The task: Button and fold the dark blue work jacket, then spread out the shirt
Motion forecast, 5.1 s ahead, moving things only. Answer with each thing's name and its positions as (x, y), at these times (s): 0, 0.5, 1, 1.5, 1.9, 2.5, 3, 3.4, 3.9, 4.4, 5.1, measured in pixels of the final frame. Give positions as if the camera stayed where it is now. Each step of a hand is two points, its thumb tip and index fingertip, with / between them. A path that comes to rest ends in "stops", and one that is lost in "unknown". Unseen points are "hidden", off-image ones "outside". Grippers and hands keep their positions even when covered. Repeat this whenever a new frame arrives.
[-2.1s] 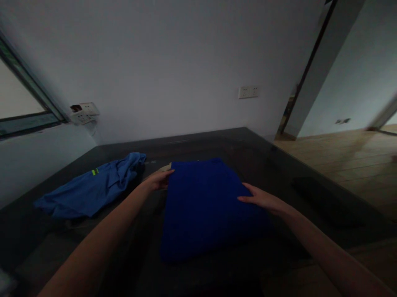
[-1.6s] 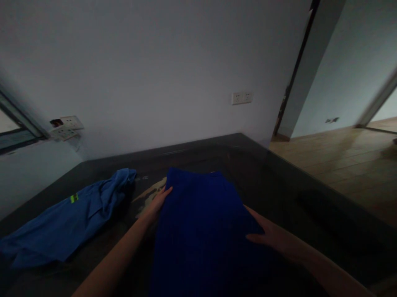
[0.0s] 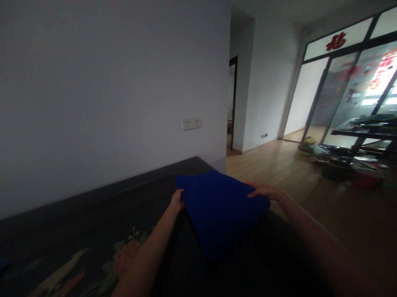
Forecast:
folded dark blue work jacket: (220, 208) (222, 207) (222, 204) (224, 206) (224, 206) (220, 203) (221, 204) (221, 206) (215, 223) stops
lighter blue shirt with neon stripe: (2, 265) (2, 265) (2, 265) (2, 265) (2, 265) (2, 265) (2, 265) (2, 265) (2, 265) (2, 265) outside
left hand: (187, 190)/(187, 184) (189, 188)/(187, 182) (183, 187)/(178, 184) (187, 192)/(188, 184) (198, 198)/(200, 191) (228, 242)/(228, 219) (228, 253)/(227, 229) (223, 282)/(217, 245) (191, 292)/(201, 271) outside outside
right hand: (250, 197)/(238, 186) (248, 198)/(239, 181) (247, 198)/(240, 181) (248, 198)/(241, 187) (243, 186)/(240, 181) (212, 183)/(212, 177) (207, 185)/(208, 177) (206, 217)/(205, 204) (210, 219)/(205, 210) outside outside

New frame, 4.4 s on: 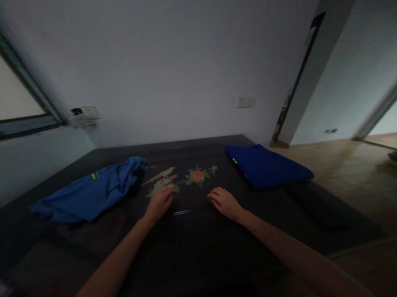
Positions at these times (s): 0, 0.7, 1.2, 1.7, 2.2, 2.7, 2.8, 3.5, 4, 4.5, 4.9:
lighter blue shirt with neon stripe: (92, 193) (95, 189) (106, 187) (146, 185) (173, 191) (202, 196) (203, 199) (203, 204) (204, 198) (199, 210) (196, 225)
left hand: (172, 193)/(178, 192) (119, 193)/(105, 181) (119, 189)/(121, 183) (163, 193)/(170, 182) (187, 213)/(188, 190) (156, 186)/(159, 179) (156, 187)/(159, 182) (162, 198)/(166, 189) (153, 184)/(156, 182) (140, 178)/(141, 173) (143, 180)/(142, 171)
right hand: (213, 199)/(207, 198) (212, 202)/(206, 203) (213, 197)/(208, 199) (203, 189)/(197, 178) (204, 179)/(198, 178) (239, 183)/(231, 175) (242, 191)/(233, 181) (227, 196)/(224, 180) (238, 177)/(238, 177) (201, 218)/(198, 220) (203, 207)/(193, 202)

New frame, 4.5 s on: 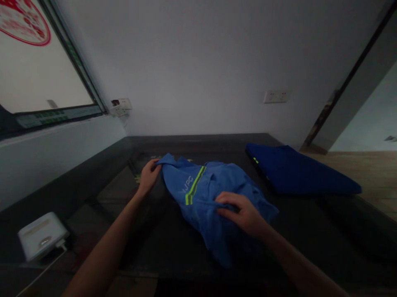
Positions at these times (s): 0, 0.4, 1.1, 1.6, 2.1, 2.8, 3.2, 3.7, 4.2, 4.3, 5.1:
lighter blue shirt with neon stripe: (214, 202) (209, 216) (195, 214) (198, 215) (201, 216) (195, 201) (196, 203) (196, 204) (208, 190) (212, 184) (217, 180)
left hand: (162, 165)/(163, 160) (164, 167)/(164, 158) (197, 193)/(196, 195) (191, 202)/(196, 194) (197, 206)/(200, 197) (160, 177)/(160, 171) (186, 184)/(188, 178) (189, 202)/(196, 192) (203, 194)/(208, 181) (202, 186)/(208, 174) (205, 204)/(211, 193)
right hand: (217, 210)/(214, 211) (220, 200)/(210, 193) (215, 259)/(193, 238) (224, 185)/(227, 178) (219, 192)/(214, 176) (270, 169)/(268, 164) (259, 166)/(268, 150) (233, 188)/(227, 181) (245, 166)/(241, 166) (248, 164)/(245, 165) (242, 204)/(237, 191)

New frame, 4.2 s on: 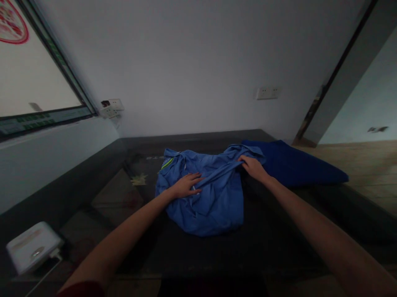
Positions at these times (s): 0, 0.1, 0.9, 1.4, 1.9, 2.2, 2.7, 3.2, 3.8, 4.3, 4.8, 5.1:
lighter blue shirt with neon stripe: (206, 188) (210, 181) (214, 178) (212, 176) (201, 209) (200, 213) (198, 208) (207, 210) (209, 218) (205, 217) (208, 213) (208, 214)
left hand: (201, 192)/(205, 179) (200, 184)/(205, 172) (204, 201)/(209, 191) (178, 190)/(179, 188) (149, 210)/(149, 213) (173, 191)/(176, 189) (196, 179)/(197, 170) (193, 178)/(195, 175) (193, 178)/(196, 178) (193, 184)/(195, 185) (194, 181)/(195, 180) (194, 181)/(195, 175)
right hand: (241, 162)/(238, 163) (244, 160)/(241, 161) (240, 200)/(235, 187) (232, 197)/(232, 199) (198, 282)/(191, 264) (238, 184)/(233, 178) (256, 170)/(249, 163) (322, 197)/(324, 186) (259, 168)/(254, 167) (215, 165)/(216, 162) (239, 139)/(241, 137) (235, 144)/(238, 138)

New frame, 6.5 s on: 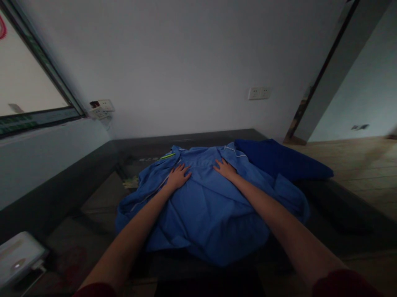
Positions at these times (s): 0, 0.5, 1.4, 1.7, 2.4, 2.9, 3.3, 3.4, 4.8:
left hand: (191, 173)/(190, 166) (187, 174)/(187, 168) (131, 195)/(126, 195) (122, 200)/(121, 201) (110, 190)/(111, 192) (153, 200)/(160, 189) (201, 238)/(205, 220) (195, 244)/(198, 223) (89, 264)/(102, 240)
right hand: (214, 167)/(216, 160) (214, 166)/(215, 162) (197, 201)/(192, 197) (163, 261)/(158, 246) outside/(101, 279) (144, 279)/(141, 271) (206, 220)/(189, 212) (207, 223)/(190, 220) (217, 247)/(196, 251)

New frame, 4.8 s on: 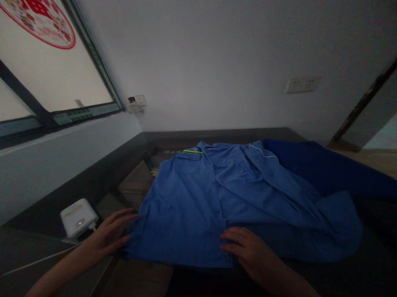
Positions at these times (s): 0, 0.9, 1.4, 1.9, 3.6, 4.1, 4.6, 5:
lighter blue shirt with neon stripe: (226, 202) (229, 202) (228, 211) (228, 214) (227, 211) stops
right hand: (241, 251)/(219, 250) (230, 224)/(224, 203) (236, 240)/(228, 214) (218, 184)/(214, 177) (211, 166)/(208, 162) (214, 164)/(211, 158) (212, 165)/(210, 162) (209, 165)/(209, 161)

